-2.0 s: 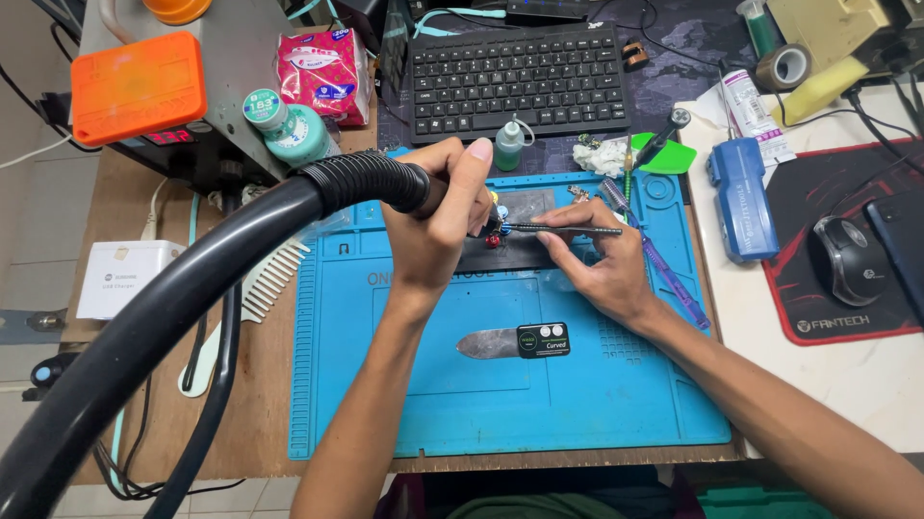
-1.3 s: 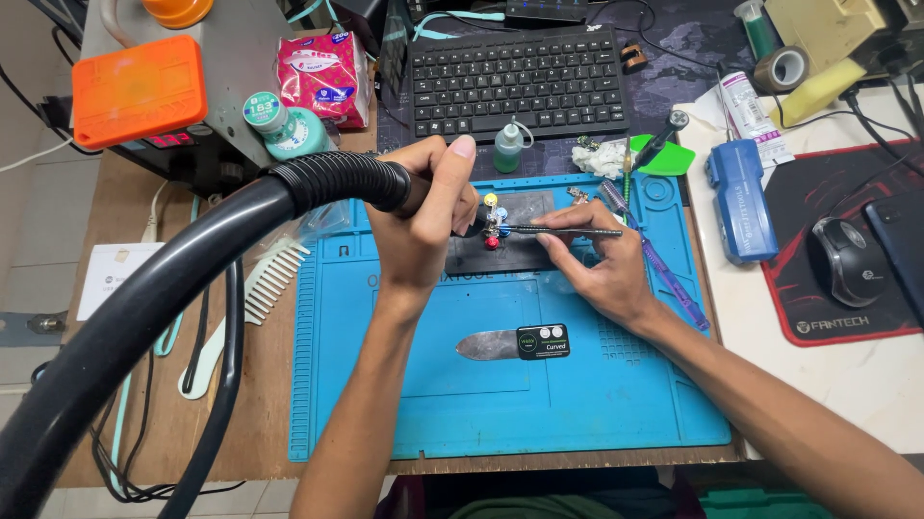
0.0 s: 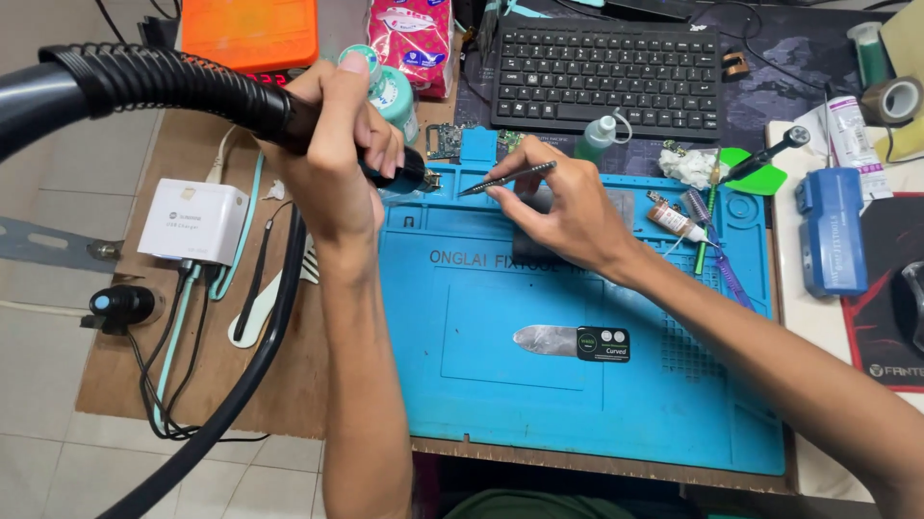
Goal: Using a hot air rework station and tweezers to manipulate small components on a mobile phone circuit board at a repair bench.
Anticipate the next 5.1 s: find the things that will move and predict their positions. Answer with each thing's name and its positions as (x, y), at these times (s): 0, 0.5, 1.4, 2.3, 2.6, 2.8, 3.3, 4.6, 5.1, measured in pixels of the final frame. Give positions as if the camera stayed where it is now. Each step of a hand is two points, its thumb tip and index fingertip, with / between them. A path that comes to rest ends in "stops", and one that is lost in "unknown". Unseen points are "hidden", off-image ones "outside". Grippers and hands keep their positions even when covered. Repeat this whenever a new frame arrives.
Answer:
black hot air gun with hose: (300, 124) (304, 126) (315, 122) (290, 129) (301, 126) (338, 120) (464, 132) (587, 138) (558, 150)
black tweezers: (510, 177) (523, 221) (516, 222) (481, 171) (501, 166) (568, 175) (659, 225) (666, 232) (667, 234)
left hand: (363, 67)/(355, 142) (363, 67)/(356, 144) (386, 69)/(370, 144) (345, 63)/(344, 143) (356, 64)/(354, 143) (400, 63)/(390, 141) (536, 87)/(497, 162) (676, 113)/(620, 183) (639, 119)/(594, 194)
right hand: (491, 192)/(498, 182) (507, 233)/(511, 220) (501, 235)/(504, 220) (467, 189)/(471, 177) (485, 181)/(493, 168) (548, 182)/(556, 168) (640, 230)/(649, 215) (646, 235)/(659, 225) (647, 237)/(658, 227)

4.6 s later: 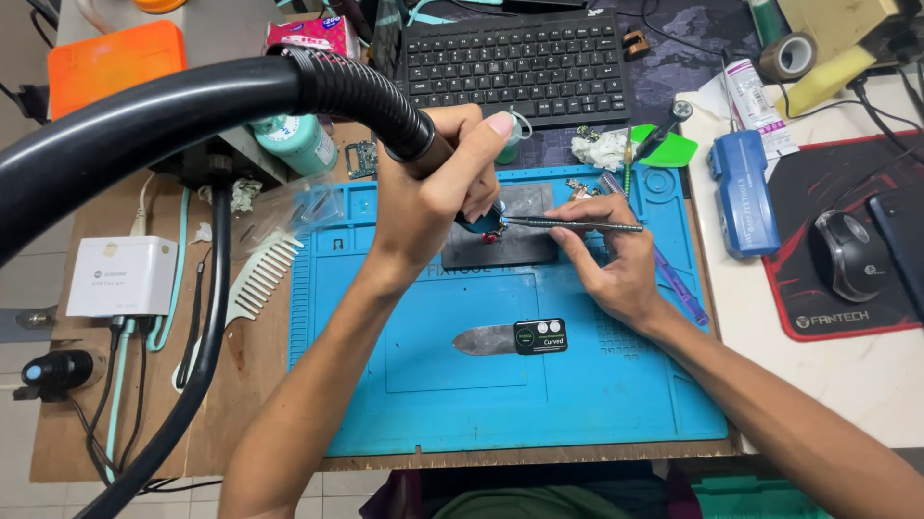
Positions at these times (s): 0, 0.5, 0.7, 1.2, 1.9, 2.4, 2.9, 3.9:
black hot air gun with hose: (430, 156) (410, 170) (411, 174) (404, 175) (405, 179) (416, 183) (421, 186) (425, 188)
left hand: (508, 120)/(473, 195) (482, 129)/(456, 206) (482, 130)/(456, 206) (475, 132)/(450, 209) (472, 132)/(451, 211) (484, 138)/(459, 213) (487, 144)/(462, 218) (489, 146)/(464, 220)

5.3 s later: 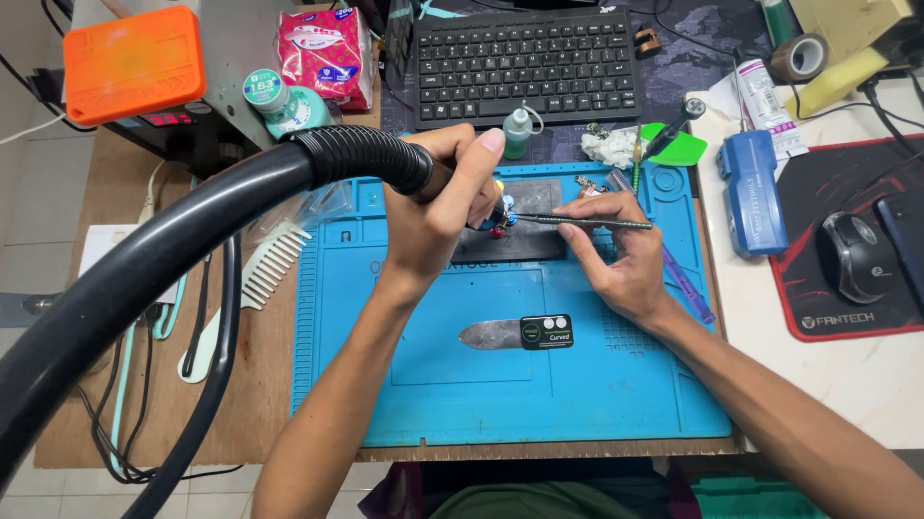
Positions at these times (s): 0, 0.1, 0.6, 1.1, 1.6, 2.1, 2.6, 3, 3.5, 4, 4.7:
black hot air gun with hose: (433, 179) (429, 178) (435, 179) (431, 176) (418, 173) (424, 175) (417, 177) (423, 181) (429, 186) (418, 182) (378, 167)
left hand: (501, 133)/(474, 210) (497, 133)/(470, 208) (500, 135)/(474, 212) (498, 135)/(471, 209) (484, 128)/(461, 203) (489, 132)/(465, 207) (484, 131)/(462, 210) (492, 133)/(469, 211) (502, 134)/(475, 216) (490, 132)/(465, 212) (456, 121)/(428, 201)

